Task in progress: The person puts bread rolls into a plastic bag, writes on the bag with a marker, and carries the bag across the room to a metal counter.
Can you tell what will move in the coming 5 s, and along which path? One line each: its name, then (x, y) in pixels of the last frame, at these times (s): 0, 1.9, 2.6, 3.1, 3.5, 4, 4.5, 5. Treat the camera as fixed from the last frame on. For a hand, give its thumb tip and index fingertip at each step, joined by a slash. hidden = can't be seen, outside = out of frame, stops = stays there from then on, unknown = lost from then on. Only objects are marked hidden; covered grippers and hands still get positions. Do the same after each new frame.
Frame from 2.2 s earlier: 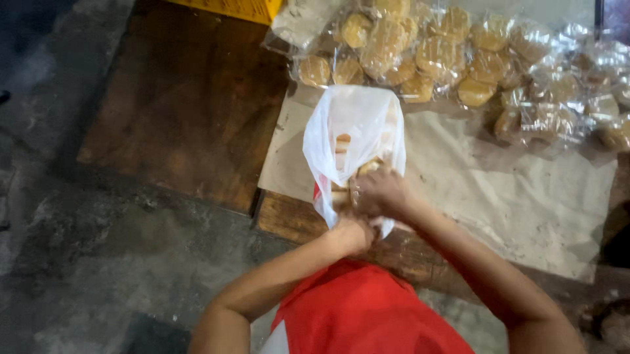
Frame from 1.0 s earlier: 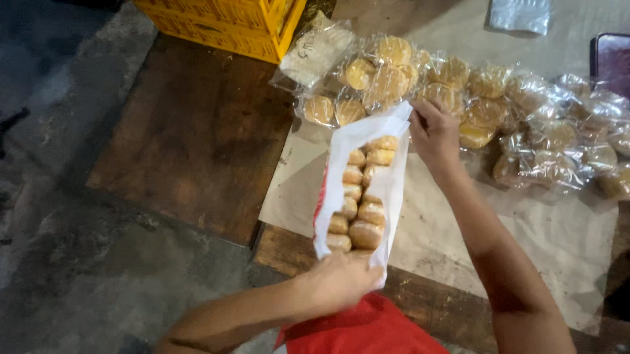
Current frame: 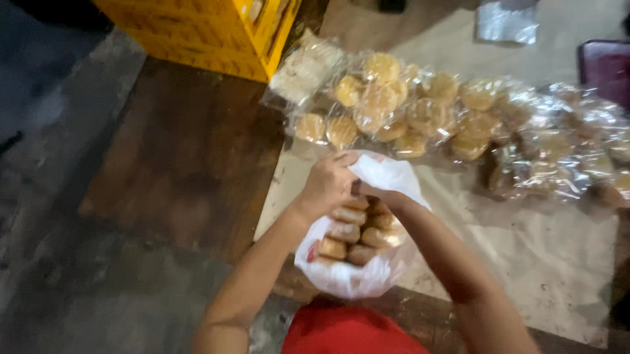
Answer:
white plastic bag of bread rolls: (359, 228) (491, 259) (488, 263) (470, 250) (467, 247) (507, 253) (471, 260) (505, 270)
left hand: (349, 179)/(351, 179) outside (443, 245)/(447, 244) (412, 161)/(440, 170) (434, 176)/(450, 194) (482, 248)/(511, 208) (470, 263)/(491, 222) (500, 210)/(523, 164)
right hand: (347, 178)/(344, 168) (501, 293)/(494, 279) (495, 269)/(474, 250) (532, 216)/(517, 199) (494, 211)/(490, 197) (522, 243)/(526, 230) (507, 243)/(504, 236) (533, 270)/(546, 259)

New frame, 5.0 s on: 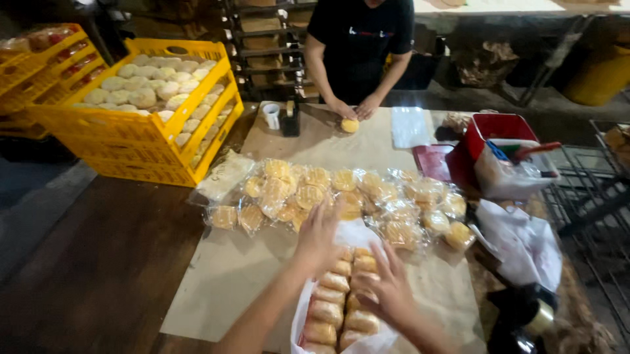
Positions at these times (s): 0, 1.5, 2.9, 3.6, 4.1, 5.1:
white plastic bag of bread rolls: (343, 293) (349, 303) (356, 291) (355, 304) (357, 298) (349, 303)
left hand: (338, 248)/(333, 209) outside outside/(362, 350) outside (327, 314)/(338, 290) (354, 285)/(358, 281)
right hand: (363, 289)/(361, 275) (351, 304)/(350, 300) (375, 262)/(369, 249) (362, 323)/(351, 303) (386, 315)/(397, 302) (366, 278)/(361, 266)

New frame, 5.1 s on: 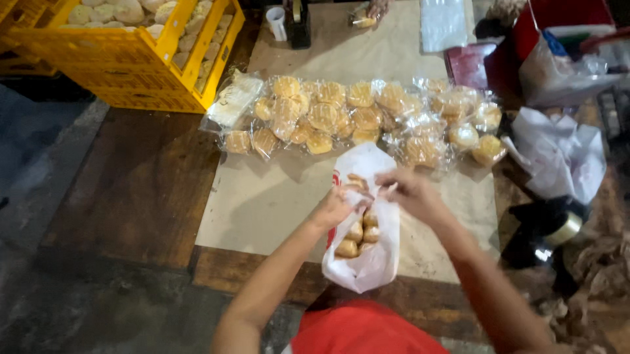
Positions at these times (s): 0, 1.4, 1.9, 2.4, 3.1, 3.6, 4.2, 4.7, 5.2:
left hand: (368, 202)/(372, 199) (379, 184)/(384, 171) (361, 193)/(362, 186) (367, 191)/(368, 189) (356, 202)/(360, 200) (367, 207)/(374, 196) (369, 225)/(379, 212) (362, 201)/(371, 195) (350, 204)/(350, 204)
right hand: (379, 195)/(375, 183) (372, 210)/(367, 199) (378, 205)/(364, 187) (388, 194)/(373, 186) (395, 211)/(386, 198) (370, 221)/(357, 206) (376, 202)/(370, 203) (368, 207)/(371, 205) (386, 212)/(384, 220)

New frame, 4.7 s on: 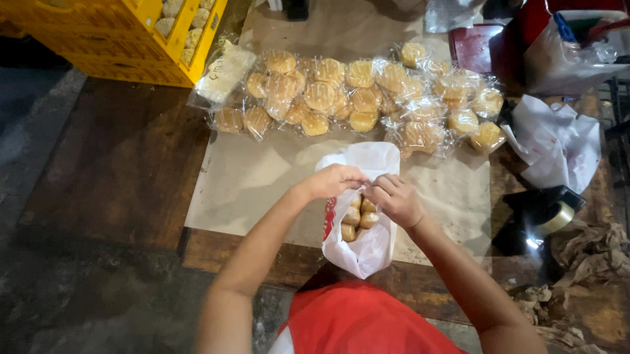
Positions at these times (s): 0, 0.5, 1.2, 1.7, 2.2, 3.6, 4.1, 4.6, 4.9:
white plastic bag of bread rolls: (360, 209) (360, 204) (360, 205) (360, 206) (355, 203) (394, 184) (372, 175) (353, 171) (346, 188)
left hand: (358, 187)/(369, 182) (347, 191)/(346, 190) (359, 194)/(358, 191) (357, 197)/(366, 184) (354, 193)/(364, 187) (408, 124)/(411, 126) (379, 215)/(367, 195) (360, 191)/(362, 180) (440, 238)/(435, 226)
right hand: (366, 195)/(370, 193) (383, 199)/(381, 207) (368, 195)/(363, 194) (368, 200)/(366, 196) (368, 195)/(367, 188) (312, 204)/(310, 196) (510, 127)/(508, 123) (520, 158)/(520, 153) (451, 210)/(453, 204)

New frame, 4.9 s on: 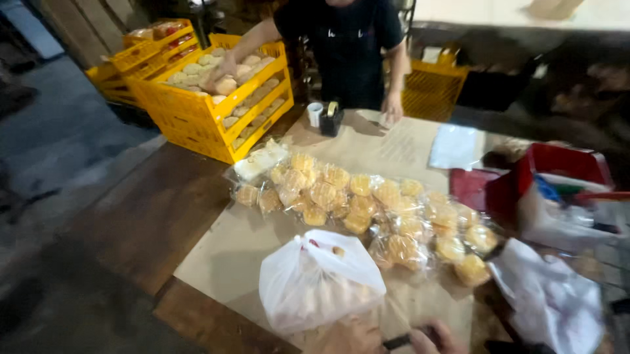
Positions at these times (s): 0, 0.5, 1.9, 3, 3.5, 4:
white plastic bag of bread rolls: (320, 281) (320, 281) (324, 265) (327, 265) (321, 269) (323, 262)
black marker: (404, 340) outside (368, 306) (346, 302) (335, 307) (368, 298)
left hand: (378, 352)/(377, 339) outside (321, 253)/(318, 263) (321, 253)/(327, 258) (320, 256)/(325, 262) (317, 253)/(322, 260)
right hand: (414, 335)/(417, 329) outside (359, 290)/(354, 285) (330, 292)/(334, 287) (328, 298)/(332, 293) (352, 295)/(357, 288)

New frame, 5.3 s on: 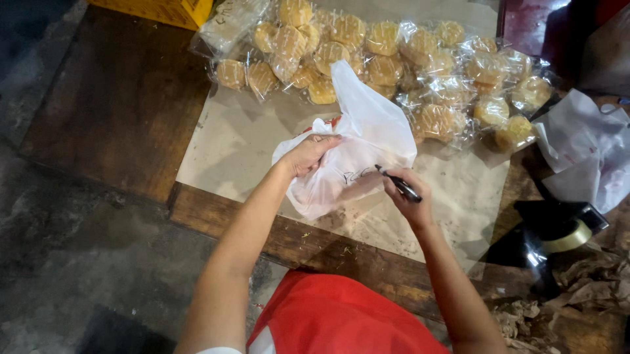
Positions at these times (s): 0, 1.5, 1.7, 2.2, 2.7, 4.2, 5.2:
black marker: (399, 184) (412, 190) (417, 183) (422, 182) (420, 186) (400, 206) (383, 207)
right hand: (384, 182)/(386, 177) (400, 181)/(403, 176) (404, 181)/(408, 174) (407, 177)/(411, 171) (410, 180)/(413, 174) (389, 208)/(390, 202) (376, 203)/(379, 199)

